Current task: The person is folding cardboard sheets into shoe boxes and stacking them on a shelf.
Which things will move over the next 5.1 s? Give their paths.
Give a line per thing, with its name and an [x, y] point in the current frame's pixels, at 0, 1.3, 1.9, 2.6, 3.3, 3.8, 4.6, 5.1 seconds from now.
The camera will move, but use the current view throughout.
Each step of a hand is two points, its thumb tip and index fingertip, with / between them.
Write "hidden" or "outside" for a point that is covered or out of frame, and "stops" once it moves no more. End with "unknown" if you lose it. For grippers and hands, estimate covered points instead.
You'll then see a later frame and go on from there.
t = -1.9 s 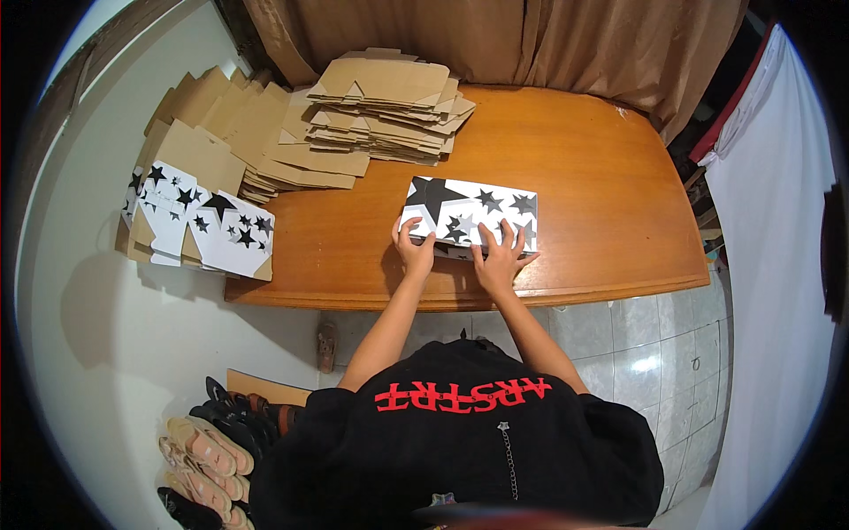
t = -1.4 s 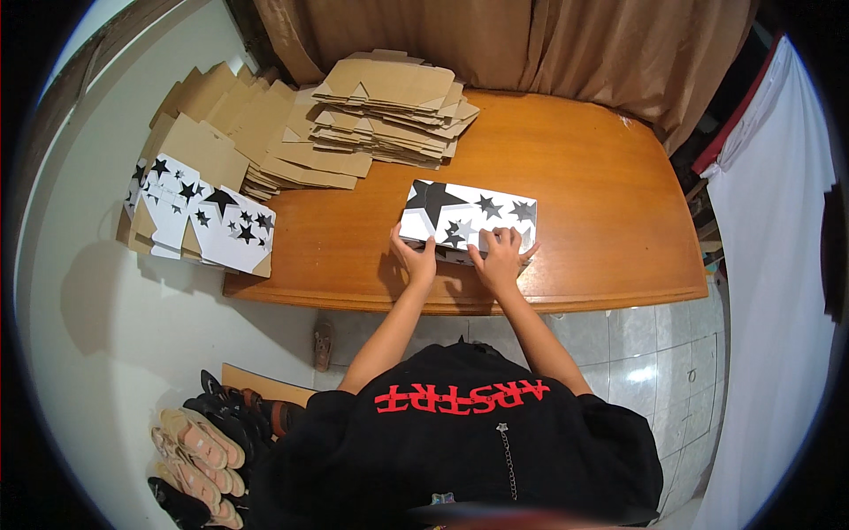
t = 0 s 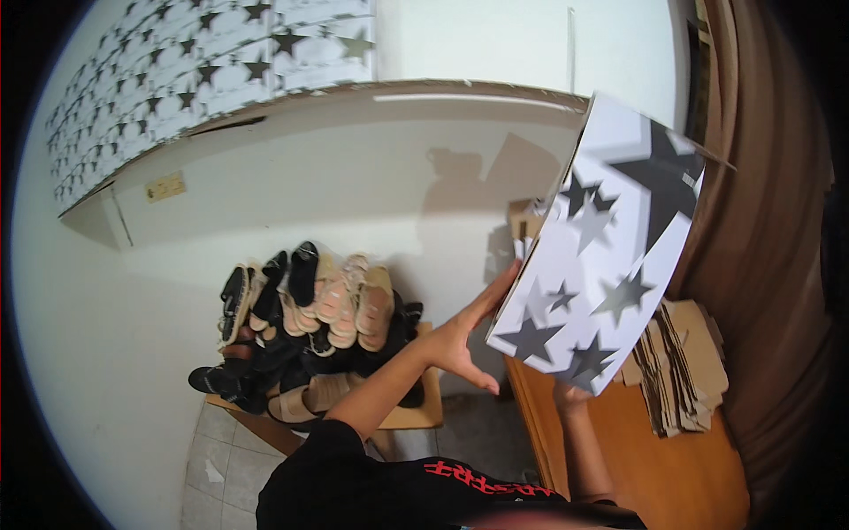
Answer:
star-printed foldable cardboard box blank: [527, 232] [527, 232] [527, 232] [527, 232] [562, 268] [561, 274] [642, 321] [662, 437]
left hand: [500, 385]/[511, 273] outside outside outside [552, 305]/[548, 296] [538, 312]/[526, 306] [581, 351]/[579, 349] [621, 445]/[627, 440]
right hand: [555, 374]/[610, 337] outside outside outside [611, 364]/[614, 348] [552, 341]/[554, 332] [622, 350]/[667, 330] [673, 450]/[697, 459]

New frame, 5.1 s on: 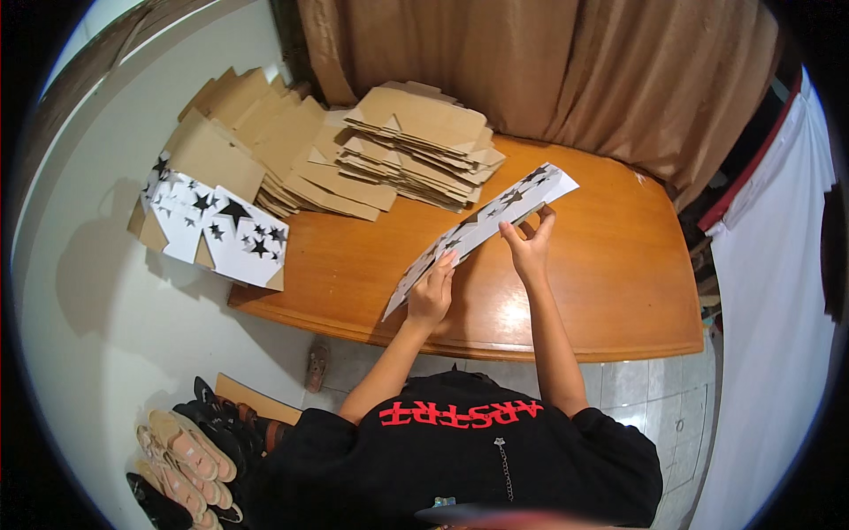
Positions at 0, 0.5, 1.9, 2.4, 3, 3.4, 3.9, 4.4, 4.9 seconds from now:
star-printed foldable cardboard box blank: [478, 232] [505, 244] [495, 276] [494, 275] [491, 286] [493, 284] stops
left hand: [450, 271]/[448, 265] [492, 270]/[484, 252] [452, 278]/[454, 252] [438, 280]/[443, 246] [413, 306]/[413, 305] [408, 299]/[415, 299] [427, 282]/[410, 266] [456, 312]/[426, 252] [474, 331]/[449, 261]
right hand: [502, 225]/[535, 203] [554, 258]/[579, 236] [558, 280]/[581, 274] [552, 283]/[571, 264] [554, 280]/[567, 257] [554, 282]/[569, 246] [554, 287]/[566, 256] [546, 300]/[552, 270] [588, 289]/[588, 291]

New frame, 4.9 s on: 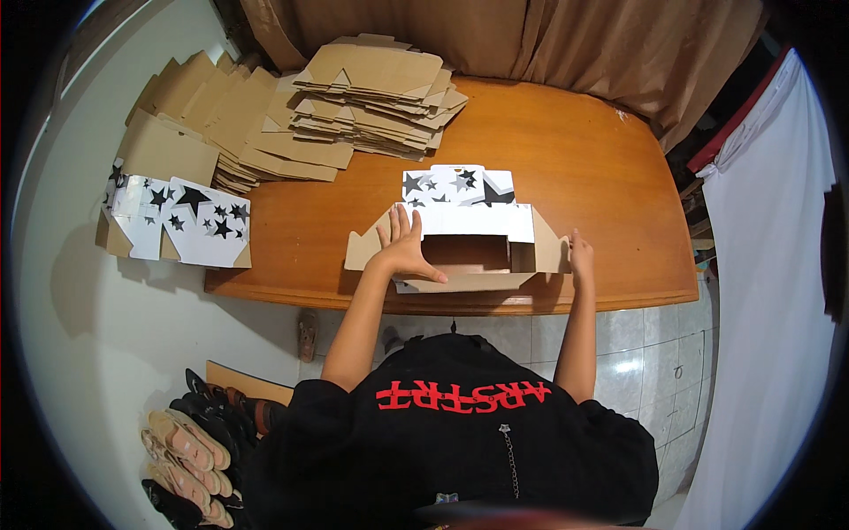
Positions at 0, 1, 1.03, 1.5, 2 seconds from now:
left hand: [442, 287]/[411, 213] [432, 287]/[423, 231] [429, 283]/[418, 227] [400, 235]/[381, 213] [445, 273]/[432, 240]
right hand: [569, 233]/[570, 235] [501, 247]/[524, 210] [501, 247]/[525, 211] [490, 241]/[528, 209] [487, 239]/[527, 209]

